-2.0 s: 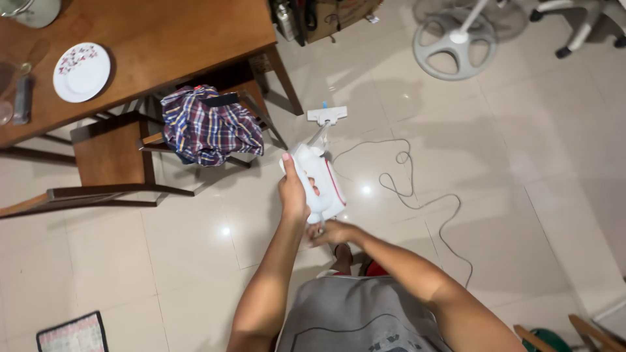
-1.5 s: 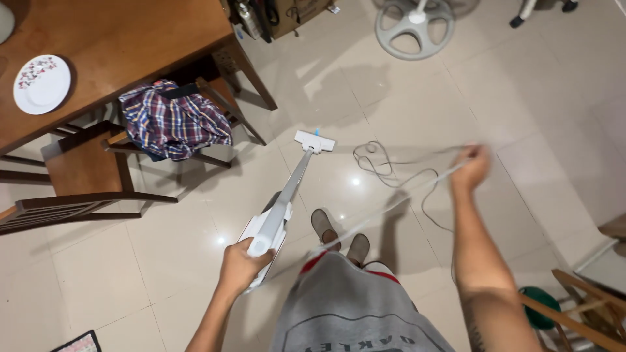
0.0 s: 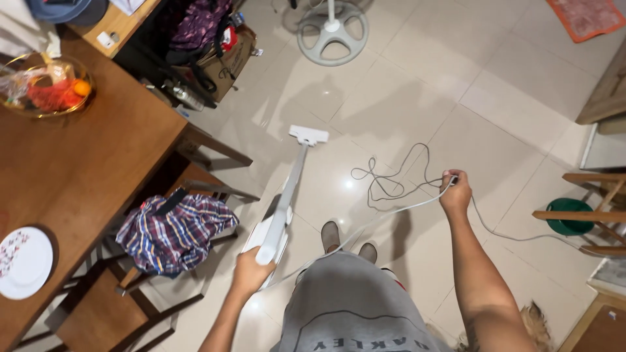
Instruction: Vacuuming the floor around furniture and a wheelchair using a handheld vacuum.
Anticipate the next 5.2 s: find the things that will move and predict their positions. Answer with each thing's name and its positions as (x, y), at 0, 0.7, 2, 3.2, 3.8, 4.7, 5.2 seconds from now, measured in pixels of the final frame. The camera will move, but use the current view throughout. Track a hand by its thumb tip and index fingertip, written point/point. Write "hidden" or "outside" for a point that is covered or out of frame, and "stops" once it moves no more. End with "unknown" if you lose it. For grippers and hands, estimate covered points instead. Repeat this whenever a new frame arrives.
white stick vacuum cleaner: (278, 215) (309, 164) (281, 173) (283, 190) (327, 162) (416, 225) (430, 263)
grey power cord: (405, 188) (416, 183) (394, 193) (406, 186) (443, 241) (419, 301) (424, 311)
left hand: (272, 262)/(269, 253) (302, 184)/(299, 183) (256, 204)/(258, 195) (251, 223)/(253, 216) (302, 189)/(302, 187) (377, 227)/(376, 225) (394, 249)/(394, 245)
right hand: (445, 171)/(449, 174) (471, 181)/(470, 170) (436, 193)/(430, 193) (449, 198)/(446, 190) (535, 311)/(538, 308) outside (388, 332)/(387, 322)

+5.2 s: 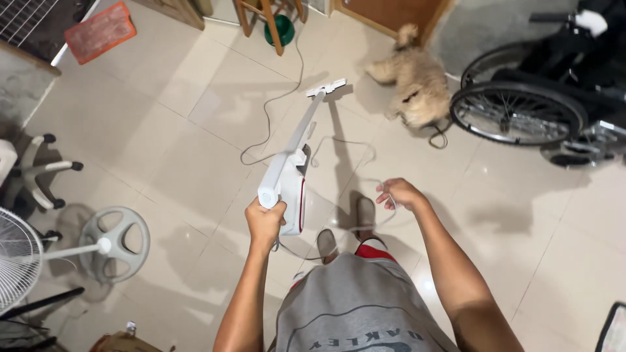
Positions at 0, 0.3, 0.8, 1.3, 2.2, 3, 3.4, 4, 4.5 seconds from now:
white stick vacuum cleaner: (292, 171) (296, 182) (314, 196) (340, 146) (314, 160) (370, 109) (327, 135) (307, 141) (310, 83)
grey power cord: (362, 156) (335, 183) (341, 187) (349, 192) (350, 182) (367, 161) (359, 161) (342, 155) (347, 143)
left hand: (282, 204)/(281, 203) (289, 218)/(287, 215) (307, 233)/(306, 224) (341, 173)/(339, 173) (294, 201)/(297, 187) (364, 138)/(362, 135) (307, 157)/(304, 160) (298, 171)/(296, 173) (307, 104)/(305, 106)
right hand: (385, 187)/(378, 187) (385, 197)/(380, 199) (385, 200)/(382, 203) (400, 202)/(397, 206) (398, 166)/(392, 166) (417, 147)/(411, 149) (399, 139)/(394, 144) (372, 134)/(367, 140) (385, 121)/(380, 127)

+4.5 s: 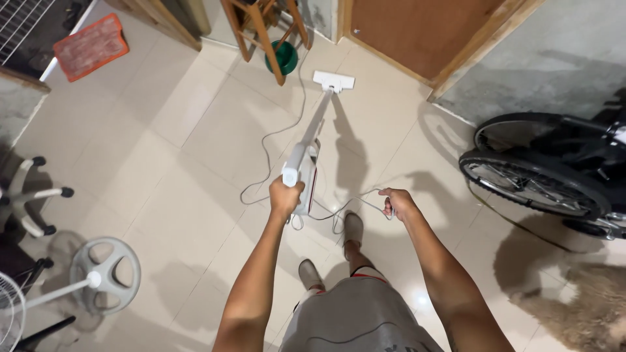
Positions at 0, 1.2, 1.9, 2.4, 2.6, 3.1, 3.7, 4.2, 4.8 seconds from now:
white stick vacuum cleaner: (305, 159) (241, 212) (218, 262) (223, 266) (232, 234) (220, 232) (222, 276) (196, 183) (174, 160)
grey power cord: (342, 208) (316, 212) (300, 214) (302, 210) (299, 208) (294, 208) (284, 200) (270, 190) (259, 168)
left hand: (301, 183)/(298, 183) (217, 247)/(218, 245) (213, 298)/(214, 298) (224, 313)/(224, 314) (237, 264)/(235, 266) (226, 257)/(226, 258) (220, 302)/(222, 302) (192, 197)/(194, 200) (170, 176)/(173, 179)
right hand: (383, 190)/(379, 194) (354, 176)/(350, 182) (325, 194)/(323, 201) (327, 194)/(325, 200) (324, 192)/(322, 199) (319, 186)/(318, 190) (303, 173)/(299, 178) (286, 170)/(283, 174) (281, 149)/(279, 153)

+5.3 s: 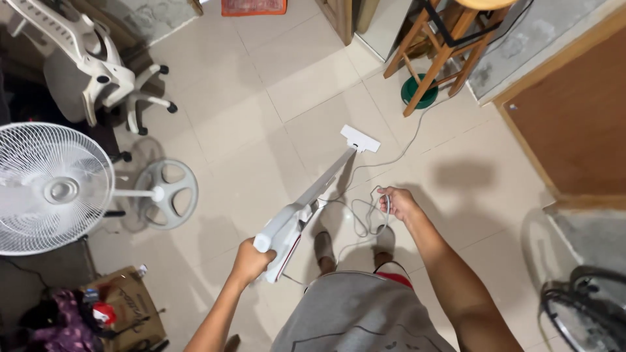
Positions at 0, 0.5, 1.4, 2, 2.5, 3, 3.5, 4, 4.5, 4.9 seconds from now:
white stick vacuum cleaner: (296, 220) (329, 185) (361, 244) (437, 234) (441, 255) (431, 255) (434, 266) (466, 202) (475, 255) (470, 344)
grey power cord: (362, 207) (363, 220) (384, 233) (369, 237) (358, 208) (325, 206) (364, 218) (375, 226) (379, 245) (379, 249)
left hand: (272, 253)/(270, 250) (312, 203)/(309, 201) (348, 260)/(345, 258) (435, 276)/(423, 246) (352, 301)/(349, 291) (256, 243)/(253, 245) (324, 252)/(315, 250) (336, 263)/(330, 260) (337, 280)/(334, 275) (351, 299)/(350, 293)
right hand: (382, 191)/(377, 193) (387, 213)/(381, 213) (400, 222)/(388, 222) (430, 225)/(422, 222) (449, 260)/(444, 255) (438, 257)/(434, 253) (429, 282)/(440, 268) (464, 206)/(469, 201) (475, 272)/(476, 261) outside/(486, 345)

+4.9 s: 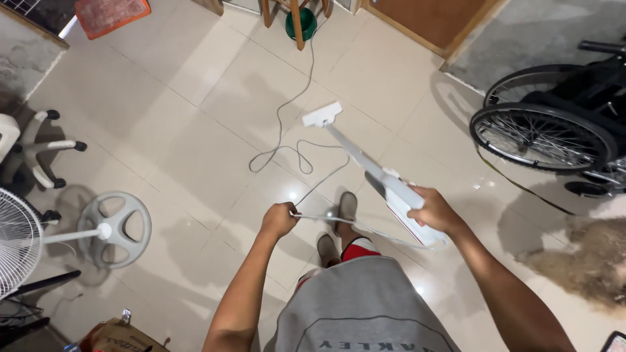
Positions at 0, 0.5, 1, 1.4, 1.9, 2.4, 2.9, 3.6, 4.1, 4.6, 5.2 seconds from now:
white stick vacuum cleaner: (391, 189) (353, 173) (337, 151) (400, 188) (394, 222) (350, 140) (359, 94) (447, 182) (444, 224) (470, 159) (514, 213)
grey power cord: (298, 164) (292, 181) (303, 190) (313, 189) (309, 193) (294, 184) (295, 175) (300, 178) (297, 180) (349, 193) (368, 229)
left hand: (297, 218)/(295, 214) (287, 227)/(285, 226) (296, 255)/(291, 253) (310, 244)/(306, 242) (306, 238)/(300, 235) (286, 228)/(281, 236) (299, 215)/(296, 215) (231, 198)/(232, 194) (339, 211)/(337, 205) (390, 230)/(381, 228) (395, 265)/(385, 261)
right hand: (408, 212)/(404, 183) (367, 190)/(364, 166) (346, 163)/(343, 148) (417, 193)/(407, 179) (411, 220)/(410, 208) (354, 134)/(360, 127) (361, 90)/(370, 82) (459, 186)/(462, 170) (461, 228)/(464, 214) (483, 157)/(486, 146) (534, 227)/(520, 205)

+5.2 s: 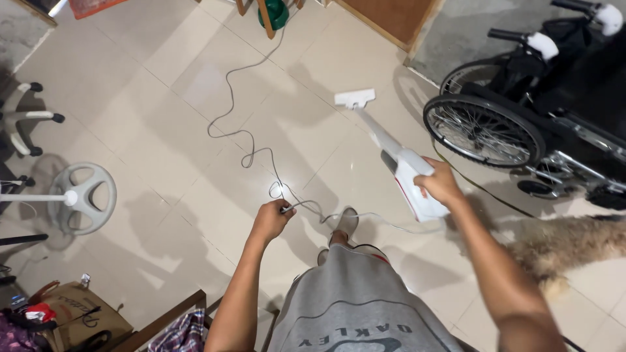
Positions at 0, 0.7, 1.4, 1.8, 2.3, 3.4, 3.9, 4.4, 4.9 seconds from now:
white stick vacuum cleaner: (404, 168) (404, 204) (342, 128) (345, 142) (415, 173) (332, 152) (334, 182) (293, 212) (224, 208)
grey power cord: (274, 176) (271, 204) (295, 198) (301, 206) (308, 200) (293, 221) (298, 221) (278, 234) (270, 225)
left hand: (294, 210)/(288, 209) (303, 243)/(298, 241) (334, 247)/(330, 249) (339, 243)/(332, 245) (356, 221)/(348, 221) (338, 260)/(332, 262) (326, 262)/(320, 261) (304, 288)/(301, 291) (275, 258)/(275, 263)
right hand: (417, 180)/(412, 163) (429, 229)/(418, 199) (350, 137)/(341, 118) (357, 155)/(346, 132) (441, 183)/(419, 161) (361, 149)/(339, 134) (363, 179)/(342, 164) (316, 206)/(293, 196) (238, 203)/(220, 200)

